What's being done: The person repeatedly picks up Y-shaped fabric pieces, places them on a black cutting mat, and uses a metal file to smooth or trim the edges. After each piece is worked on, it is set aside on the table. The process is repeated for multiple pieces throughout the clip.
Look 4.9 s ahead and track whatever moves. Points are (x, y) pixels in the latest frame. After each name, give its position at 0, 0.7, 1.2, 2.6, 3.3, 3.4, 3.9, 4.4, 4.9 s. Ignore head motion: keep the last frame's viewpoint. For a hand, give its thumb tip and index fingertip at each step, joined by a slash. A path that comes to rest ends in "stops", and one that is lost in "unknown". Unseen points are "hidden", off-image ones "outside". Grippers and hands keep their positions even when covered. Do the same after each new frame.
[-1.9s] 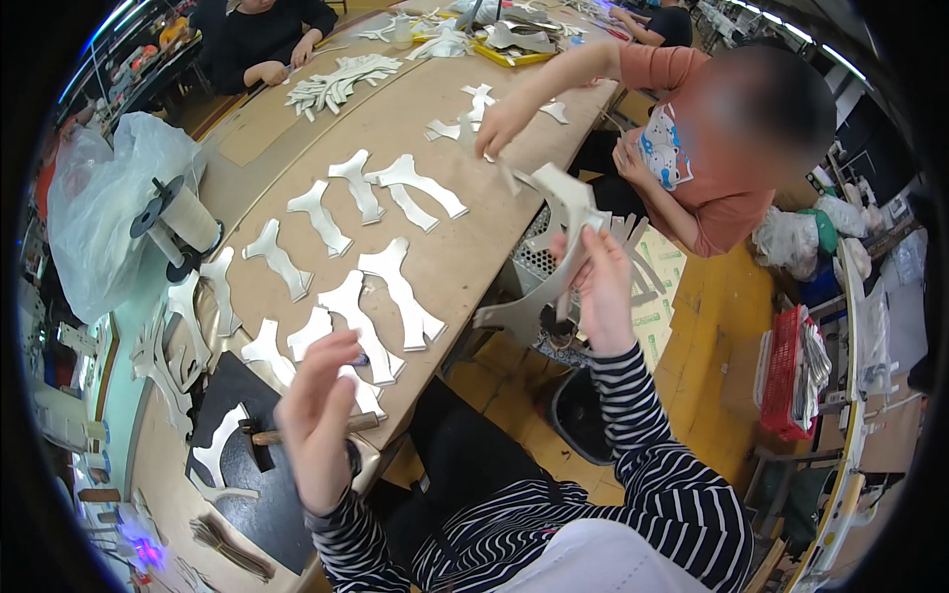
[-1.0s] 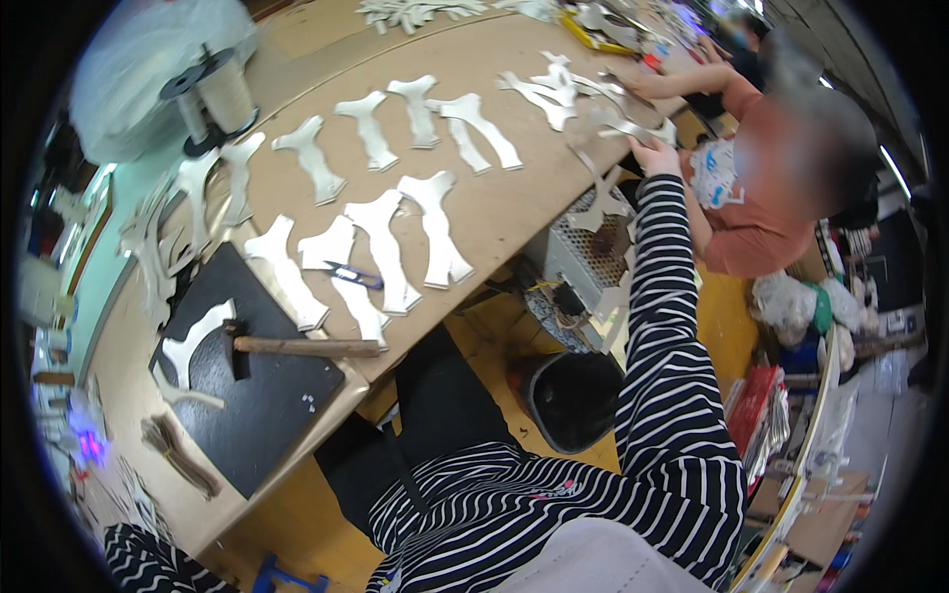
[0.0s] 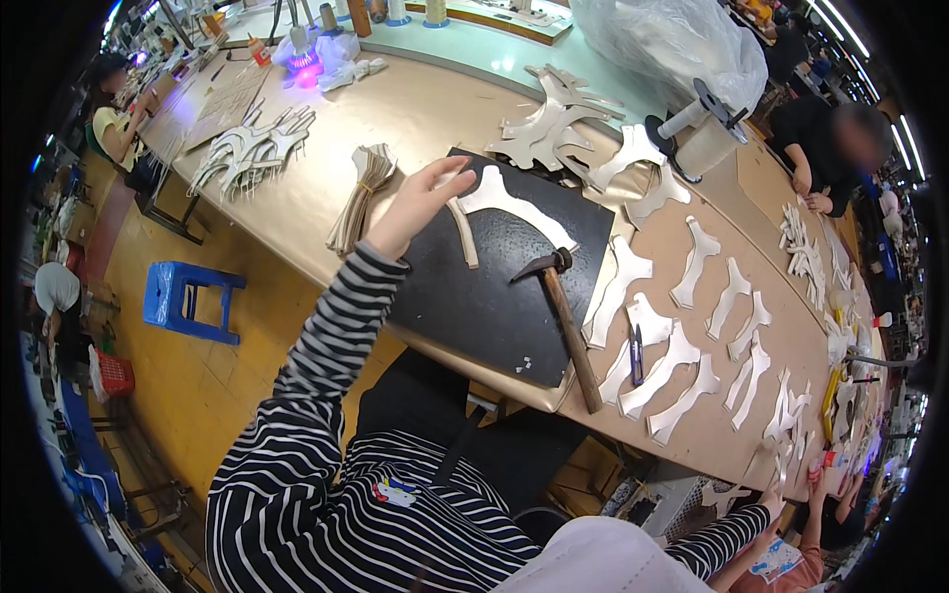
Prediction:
wide Y-shaped cream fabric piece: (512, 205) (512, 205) (469, 237) (440, 250) (452, 244) (450, 237) (447, 234) (439, 241) (439, 245)
narrow Y-shaped cream fabric piece with long tail: (458, 219) (452, 191) (409, 204) (402, 200) (234, 201) (283, 232) (582, 306) (557, 309) (540, 326)
hammer with wooden handle: (565, 316) (565, 316) (621, 285) (618, 276) stops
left hand: (474, 184)/(464, 162) (470, 211)/(424, 143) (429, 236)/(424, 192) (407, 225)/(408, 201) (276, 209)/(274, 196) (297, 211)/(291, 192) (506, 285)/(529, 267) (499, 295)/(506, 278) (497, 299)/(505, 284)
right hand: (776, 479)/(779, 490) (743, 395)/(743, 378) (619, 311)/(629, 285) (475, 284)/(473, 261) (490, 272)/(487, 234) (492, 265)/(496, 219) (556, 312)/(549, 302) (536, 314)/(540, 307) (527, 320)/(543, 311)

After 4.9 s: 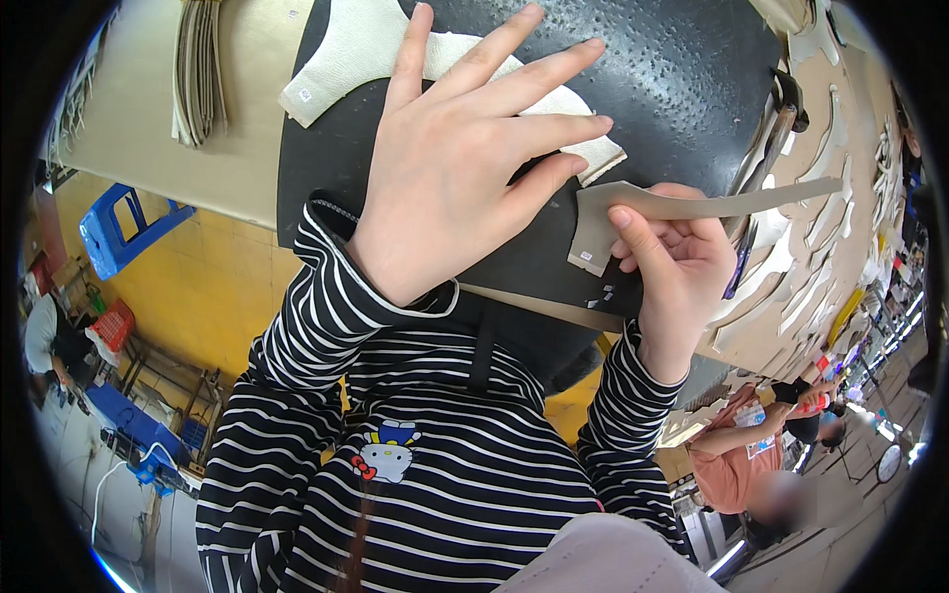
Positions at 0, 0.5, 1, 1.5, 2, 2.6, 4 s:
left hand: (553, 159)/(573, 129) (554, 162)/(575, 131) (555, 158)/(573, 131) (554, 159)/(572, 135) (553, 153)/(574, 133) (548, 151)/(569, 134) (553, 175)/(588, 153)

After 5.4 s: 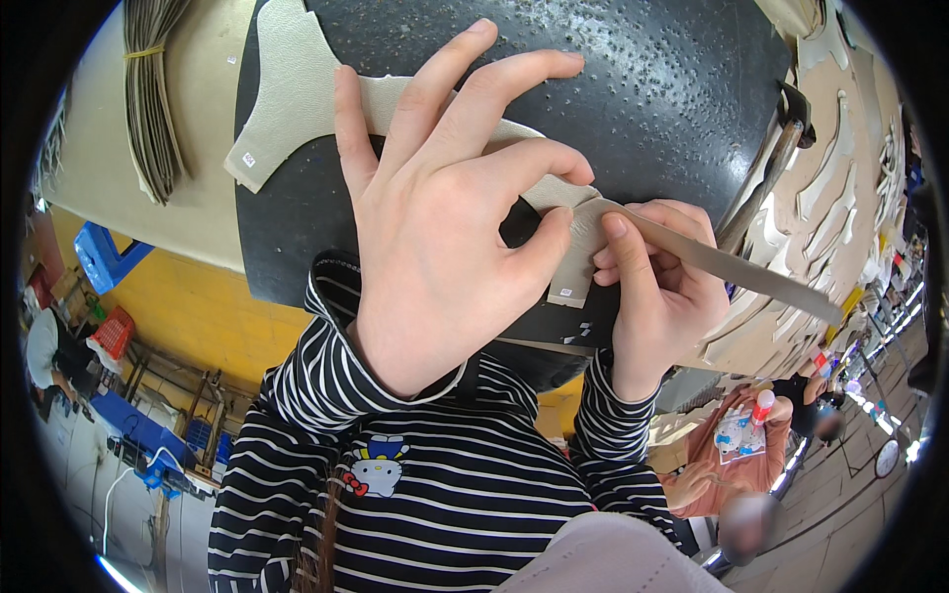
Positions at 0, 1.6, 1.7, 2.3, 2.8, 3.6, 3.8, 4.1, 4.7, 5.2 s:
wide Y-shaped cream fabric piece: (374, 104) (377, 114) (377, 115) (380, 107) (373, 109) (379, 128) (366, 114) (344, 109) (346, 103) (354, 99)
narrow Y-shaped cream fabric piece with long tail: (605, 215) (611, 216) (612, 216) (593, 217) (597, 213) (612, 217) (600, 210) (589, 213) (583, 210) (588, 205)
hammer with wooden handle: (771, 170) (771, 170) (771, 170) (771, 170) (771, 170) (771, 170) (771, 165) (809, 187) (637, 285) (778, 455)
left hand: (541, 209)/(560, 189) (510, 228)/(571, 203) (505, 239)/(567, 209) (496, 264)/(531, 221) (494, 273)/(523, 228) (518, 262)/(593, 203) (519, 241)/(586, 155) (465, 197)/(504, 159) (448, 186)/(475, 167) (439, 185)/(475, 165)
right hand: (611, 218)/(628, 207) (605, 194)/(623, 193) (604, 197)/(623, 194) (605, 210)/(609, 172) (613, 185)/(624, 165) (722, 177)/(750, 160) (740, 173)/(774, 151) (779, 190)/(808, 167) (643, 302)/(662, 246) (660, 364)/(734, 333)

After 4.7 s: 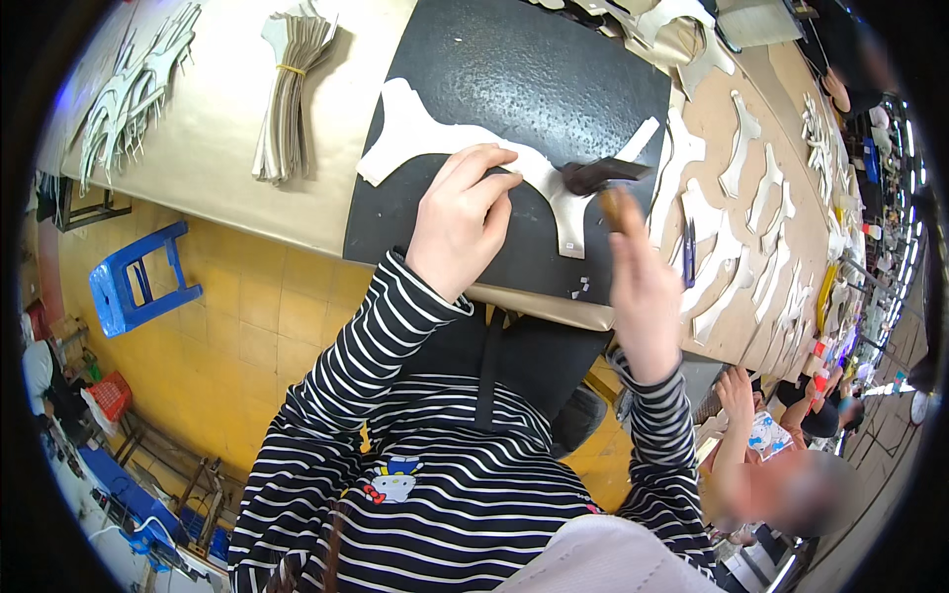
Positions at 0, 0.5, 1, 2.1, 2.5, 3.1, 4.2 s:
wide Y-shaped cream fabric piece: (440, 138) (444, 137) (450, 139) (367, 38) hidden hidden hidden
narrow Y-shaped cream fabric piece with long tail: (578, 193) (580, 191) (578, 196) outside hidden hidden hidden
hammer with wooden handle: (618, 219) (758, 280) (607, 208) (630, 186) stops
narrow Y-shaped cream fabric piece: hidden hidden hidden hidden hidden (728, 443) (694, 412)
left hand: (498, 192)/(515, 176) (492, 193)/(514, 176) (491, 190)/(511, 177) outside outside outside (409, 52)/(428, 40)
right hand: (628, 241)/(628, 206) (653, 273)/(684, 224) (626, 231)/(634, 189) (594, 312)/(600, 295) (609, 369)/(622, 359) (706, 461)/(714, 465) (696, 410)/(693, 416)

